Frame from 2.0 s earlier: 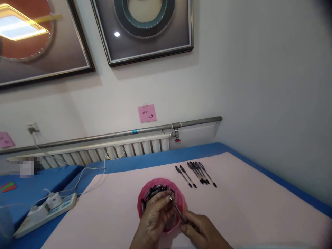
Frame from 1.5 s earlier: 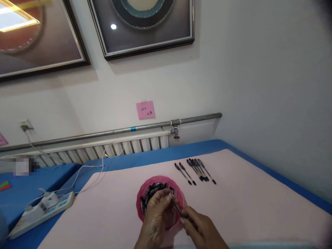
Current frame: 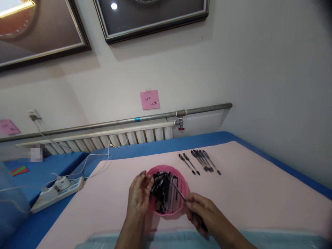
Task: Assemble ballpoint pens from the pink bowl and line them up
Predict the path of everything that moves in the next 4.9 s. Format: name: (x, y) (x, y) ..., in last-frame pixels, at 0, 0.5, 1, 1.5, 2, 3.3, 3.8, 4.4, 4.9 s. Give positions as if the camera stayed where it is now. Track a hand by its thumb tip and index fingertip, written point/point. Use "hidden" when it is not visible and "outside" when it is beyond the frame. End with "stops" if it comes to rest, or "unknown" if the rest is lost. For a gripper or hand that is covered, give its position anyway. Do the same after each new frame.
clear ballpoint pen with black end: (189, 206) (194, 200) (196, 197) (188, 207) (189, 208) (185, 215) (186, 213) (185, 213) (185, 209)
black pen grip sleeve: hidden hidden hidden (165, 180) (169, 184) (172, 201) (173, 199) (174, 199) (174, 196)
left hand: (146, 173)/(145, 173) (161, 188)/(158, 189) (164, 192)/(160, 193) (164, 176)/(162, 182) (171, 181)/(166, 185) (158, 173)/(169, 175) stops
right hand: (186, 202)/(188, 210) (191, 194)/(194, 204) (193, 192)/(195, 198) (185, 203)/(184, 208) (185, 203)/(185, 208) (182, 211)/(185, 219) (183, 210)/(184, 218) (183, 210)/(185, 219) (182, 207)/(184, 216)

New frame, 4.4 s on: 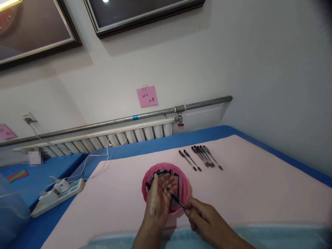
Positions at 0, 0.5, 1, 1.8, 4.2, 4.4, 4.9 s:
clear ballpoint pen with black end: (188, 212) (188, 208) (188, 203) (189, 204) (188, 204) (194, 196) (196, 192)
black pen grip sleeve: (175, 198) (176, 195) (178, 190) (179, 190) (179, 192) (185, 182) (186, 179)
small silver pen tip: (168, 189) (170, 188) (172, 183) (173, 183) (174, 186) (181, 177) (181, 174)
left hand: (158, 172)/(169, 174) (159, 174)/(168, 173) (169, 178)/(169, 181) (174, 181)/(171, 189) (175, 182)/(176, 187) (162, 176)/(163, 177) (150, 183)/(152, 181)
right hand: (185, 208)/(188, 217) (184, 205)/(187, 214) (185, 199)/(187, 207) (187, 200)/(187, 208) unknown

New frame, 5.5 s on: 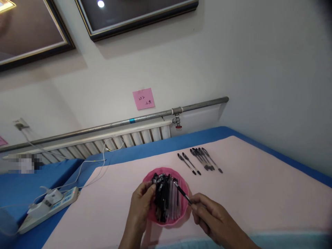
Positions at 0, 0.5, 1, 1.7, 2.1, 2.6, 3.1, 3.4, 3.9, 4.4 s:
clear ballpoint pen with black end: (192, 205) (187, 211) (189, 210) (199, 161) (197, 163) stops
black pen grip sleeve: (182, 192) (177, 200) (179, 200) hidden hidden hidden hidden hidden hidden hidden
small silver pen tip: (177, 185) (171, 194) hidden hidden hidden hidden hidden hidden hidden hidden
clear and black pen cap: (155, 181) (161, 184) (170, 191) (192, 152) (191, 154) stops
black pen end plug: hidden hidden hidden hidden hidden hidden hidden (178, 186) (186, 187) (188, 183)
left hand: (156, 184)/(156, 184) (165, 186)/(163, 182) (177, 194)/(174, 197) (164, 184)/(163, 182) (149, 181)/(150, 184) (156, 195)/(158, 193) (158, 188)/(158, 184) (169, 192)/(167, 189) (141, 184)/(144, 183) (150, 192)/(155, 191)
right hand: (191, 203)/(190, 209) (187, 210)/(188, 218) (188, 210)/(189, 217) (201, 160)/(199, 165) (195, 160)/(193, 164) (185, 185)/(182, 186) (187, 184)/(183, 186) (178, 193)/(175, 195) (184, 191)/(182, 192) (186, 189)/(184, 189)

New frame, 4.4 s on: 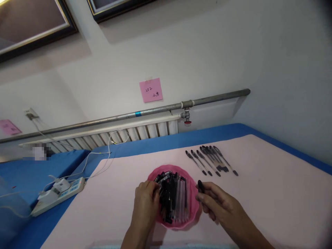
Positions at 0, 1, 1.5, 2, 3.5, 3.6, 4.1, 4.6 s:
left hand: (156, 191)/(162, 189) (153, 186)/(153, 187) (168, 197)/(167, 198) (164, 193)/(168, 198) (162, 181)/(159, 181) stops
right hand: (198, 192)/(195, 191) (194, 197)/(186, 193) (198, 192)/(191, 191) (199, 193)/(191, 192) (187, 224)/(187, 231) stops

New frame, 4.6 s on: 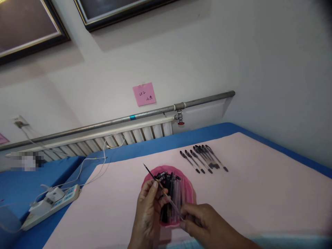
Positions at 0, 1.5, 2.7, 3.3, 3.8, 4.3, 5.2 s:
black pen end plug: hidden hidden (182, 198) (193, 193) (189, 197) (186, 201) (186, 197)
clear pen barrel: (179, 214) (192, 210) (192, 217) (179, 200) (168, 193) (158, 187) (168, 189)
thin black ink refill: (158, 183) (187, 200) (188, 211) (176, 196) (164, 190) (154, 184) (164, 187)
left hand: (158, 181)/(156, 182) (166, 210)/(171, 208) (182, 197)/(181, 194) (173, 190)/(170, 185) unknown
right hand: (183, 222)/(184, 228) (186, 202)/(189, 209) (188, 204)/(183, 198) (193, 194)/(185, 190) unknown

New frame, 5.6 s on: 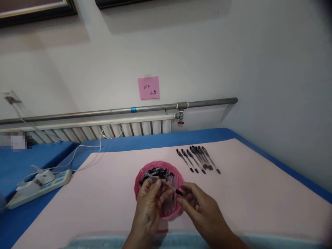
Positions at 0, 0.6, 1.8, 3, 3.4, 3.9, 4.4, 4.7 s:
black pen end plug: (179, 192) (179, 194) (180, 196) (191, 209) stops
clear pen barrel: (162, 182) (163, 184) (163, 185) (186, 189) (189, 185) (188, 185) stops
thin black ink refill: (158, 179) (159, 182) (160, 182) (185, 183) (188, 179) (187, 180) stops
left hand: (162, 179)/(158, 179) (162, 180)/(160, 182) (163, 181)/(161, 182) (148, 176)/(149, 173) (140, 178)/(144, 176) (141, 190)/(149, 189) (146, 199)/(152, 194) (144, 199)/(151, 194)
right hand: (180, 195)/(178, 192) (181, 195)/(179, 200) (179, 199)/(180, 205) (183, 190)/(181, 193) (187, 186)/(182, 181) (186, 187)/(181, 182) stops

